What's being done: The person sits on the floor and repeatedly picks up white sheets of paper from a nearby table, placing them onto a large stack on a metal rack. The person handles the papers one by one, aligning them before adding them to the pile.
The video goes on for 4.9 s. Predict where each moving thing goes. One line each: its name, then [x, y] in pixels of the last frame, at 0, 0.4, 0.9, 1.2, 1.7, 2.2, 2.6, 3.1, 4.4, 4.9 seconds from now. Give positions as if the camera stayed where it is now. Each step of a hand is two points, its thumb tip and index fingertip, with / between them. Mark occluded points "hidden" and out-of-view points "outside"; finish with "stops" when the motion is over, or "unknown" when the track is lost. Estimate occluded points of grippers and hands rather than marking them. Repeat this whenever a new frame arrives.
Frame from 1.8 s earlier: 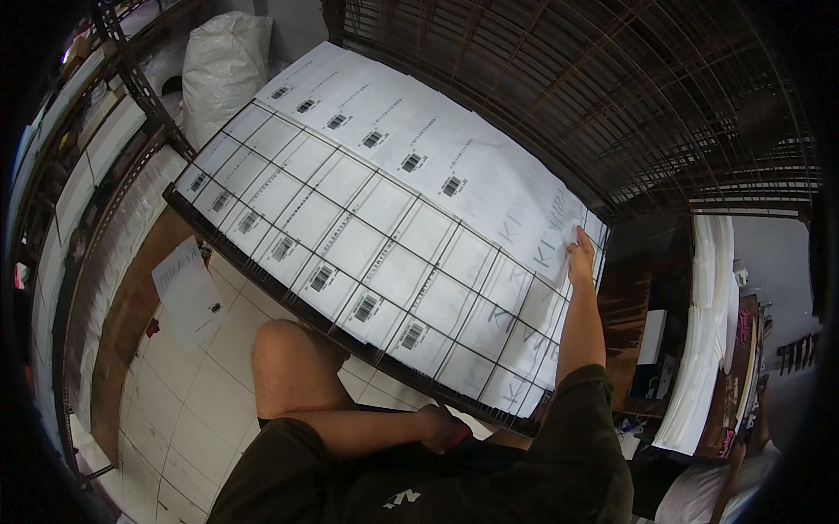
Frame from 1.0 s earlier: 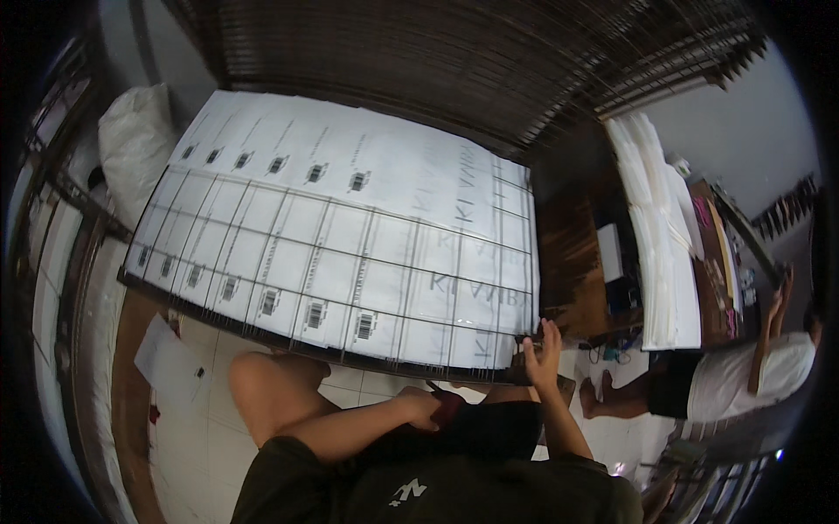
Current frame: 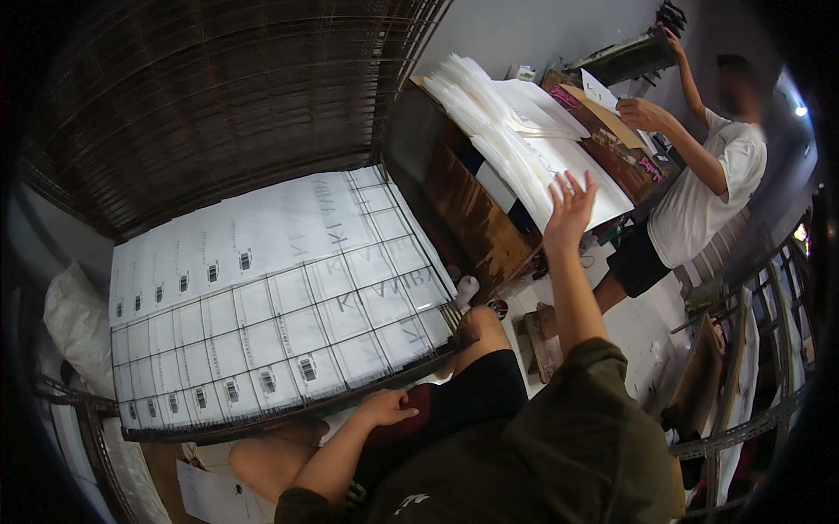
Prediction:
white KLAMBY printed sheet: [603, 96] [563, 140] [540, 111] [387, 170] [293, 247] [326, 205] [331, 214] [334, 210] [323, 213] [323, 213]
right hand: [592, 185]/[586, 172] [579, 130]/[564, 151] [532, 84]/[572, 73] [387, 67]/[375, 18] [390, 116]/[339, 79] [405, 198]/[397, 178] [397, 201]/[388, 182] [397, 198]/[393, 180] [489, 417]/[503, 355] [488, 416]/[502, 355]

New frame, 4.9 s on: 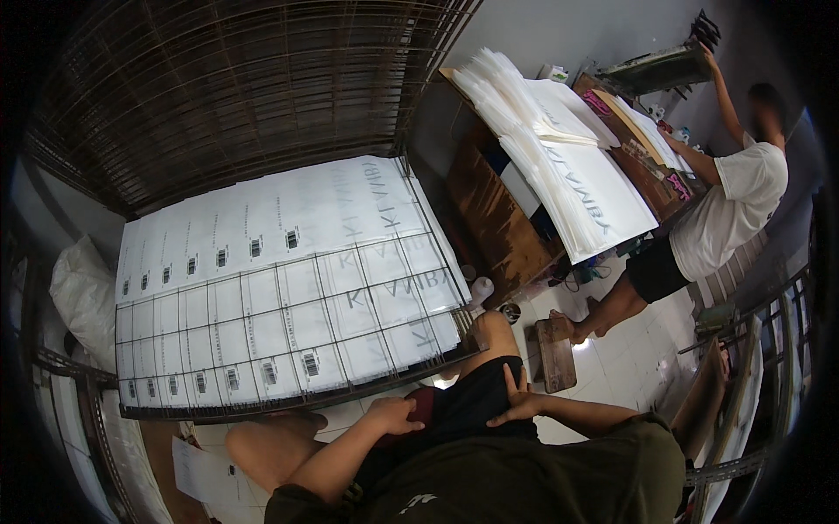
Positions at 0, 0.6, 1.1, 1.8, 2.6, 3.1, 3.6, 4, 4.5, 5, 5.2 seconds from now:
white KLAMBY printed sheet: hidden hidden hidden hidden hidden hidden hidden hidden [649, 124] [649, 124] [581, 176]
left hand: [421, 427]/[409, 411] [424, 428]/[412, 409] [427, 427]/[414, 411] [428, 420]/[417, 404] [428, 419]/[419, 402] [428, 418]/[420, 396] [423, 414]/[416, 389] [437, 401]/[431, 385] [425, 385]/[420, 370] stops
right hand: [489, 427]/[510, 365] [490, 427]/[511, 362] [490, 425]/[516, 363] [494, 419]/[519, 363] [496, 420]/[520, 357] [500, 417]/[526, 356] [491, 423]/[520, 358] [498, 422]/[524, 361] [494, 414]/[500, 364] [567, 194]/[579, 167] [565, 192]/[570, 169]

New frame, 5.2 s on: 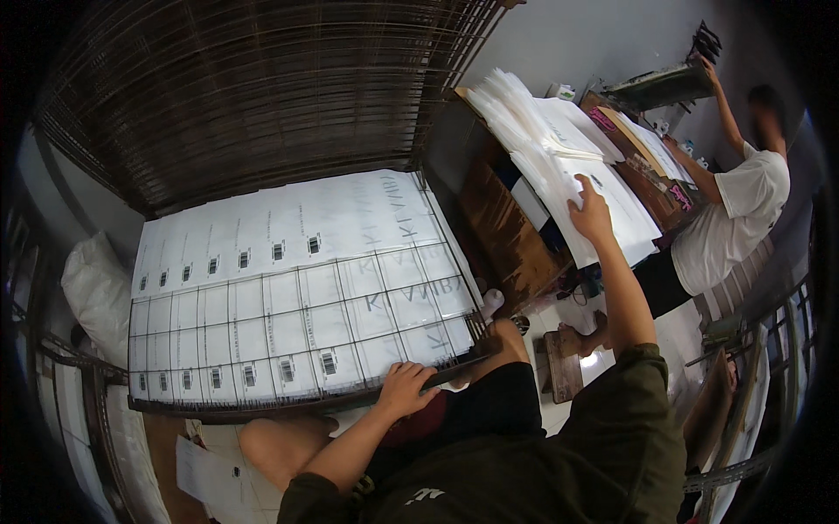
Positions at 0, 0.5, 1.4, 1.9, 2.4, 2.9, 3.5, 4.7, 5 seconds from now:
white KLAMBY printed sheet: [587, 189] [482, 218] [294, 320] [116, 367] [102, 340] [165, 355] [155, 351] [181, 352] [175, 349]
left hand: [437, 390]/[434, 372] [448, 334]/[426, 293] [356, 353]/[280, 337] [443, 414]/[433, 400] [449, 415]/[441, 399] [457, 411]/[450, 393] [457, 407]/[449, 389] [458, 407]/[448, 388] [448, 418]/[440, 399]
right hand: [573, 203]/[577, 181] [551, 238]/[522, 212] [310, 251]/[274, 234] [89, 262]/[67, 284] [160, 330]/[154, 293] [214, 346]/[211, 314] [204, 344]/[180, 321] [224, 350]/[222, 317] [221, 350]/[219, 316]

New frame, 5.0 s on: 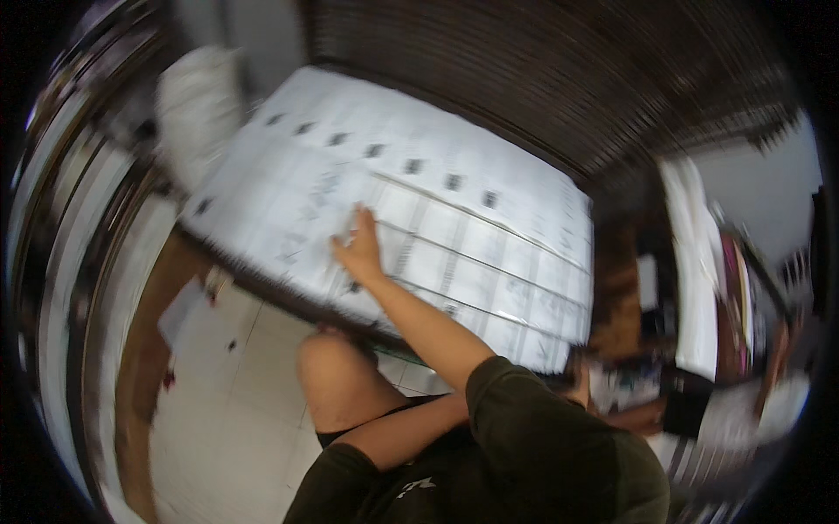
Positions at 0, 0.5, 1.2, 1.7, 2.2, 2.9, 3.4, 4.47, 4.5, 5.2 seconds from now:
white KLAMBY printed sheet: hidden [762, 302] [723, 292] [716, 224] [526, 267] [307, 207] [317, 224] [310, 216] stops
left hand: [503, 420]/[504, 399] [492, 426]/[488, 405] [487, 413]/[482, 391] [497, 418]/[492, 397] [493, 418]/[489, 396] [497, 414]/[525, 382] [506, 410]/[527, 383] [498, 418]/[490, 399] [497, 418]/[489, 400] [481, 416]/[473, 397]
right hand: [335, 237]/[356, 203] [655, 310]/[666, 302] [723, 291]/[718, 297] [757, 176]/[770, 160] [664, 144]/[568, 27] [399, 239]/[411, 207] [386, 247]/[401, 214] [516, 294]/[522, 274] [531, 299]/[536, 281] [666, 336]/[692, 326]

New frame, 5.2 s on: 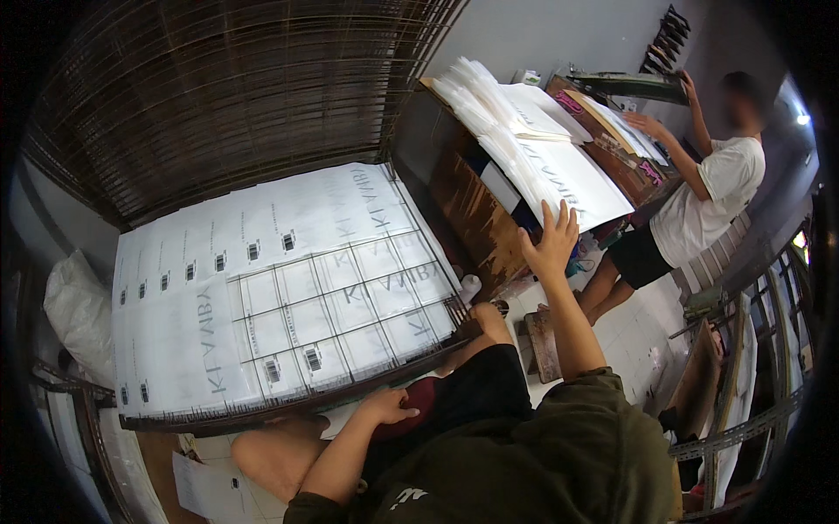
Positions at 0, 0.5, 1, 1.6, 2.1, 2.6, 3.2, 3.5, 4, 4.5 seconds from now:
white KLAMBY printed sheet: [629, 131] [629, 131] [590, 144] [429, 126] [150, 338] [180, 329] [215, 346] stops
left hand: [418, 414]/[404, 402] [414, 413]/[399, 404] [415, 410]/[400, 401] [425, 406]/[412, 394] [429, 408]/[416, 390] [432, 393]/[424, 380] [435, 401]/[430, 385] [436, 404]/[430, 390] stops
right hand: [526, 230]/[546, 200] [565, 174]/[592, 170] [577, 132]/[574, 140] [461, 27]/[460, 0] [128, 203]/[95, 197] [254, 261]/[239, 230] [274, 313]/[265, 282] [270, 317]/[261, 286] [274, 315]/[265, 278] [279, 320]/[269, 288]

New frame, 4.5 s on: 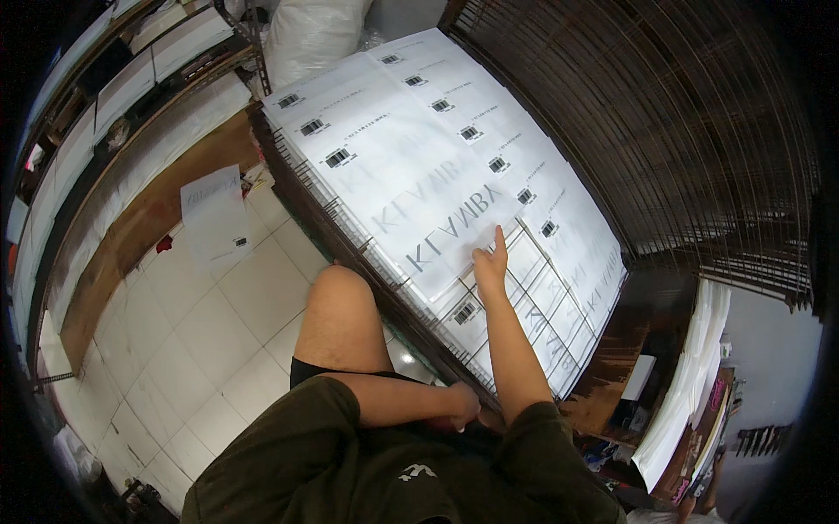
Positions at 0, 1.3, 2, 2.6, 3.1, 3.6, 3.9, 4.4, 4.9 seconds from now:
white KLAMBY printed sheet: hidden [726, 442] [726, 427] [741, 359] [682, 311] [520, 180] [448, 231] [439, 230] [439, 229]
left hand: [456, 431]/[462, 415] [443, 427]/[449, 406] [442, 425]/[447, 403] [451, 428]/[462, 409] [449, 423]/[448, 404] [450, 424]/[455, 402] [445, 420]/[449, 403] [455, 423]/[458, 404] [454, 424]/[461, 404]
right hand: [475, 251]/[498, 226] [561, 341]/[574, 327] [716, 434]/[692, 442] [756, 357]/[767, 348] [754, 239]/[752, 145] [632, 264]/[647, 218] [512, 291]/[534, 264] [498, 292]/[520, 266] [497, 291]/[521, 268]

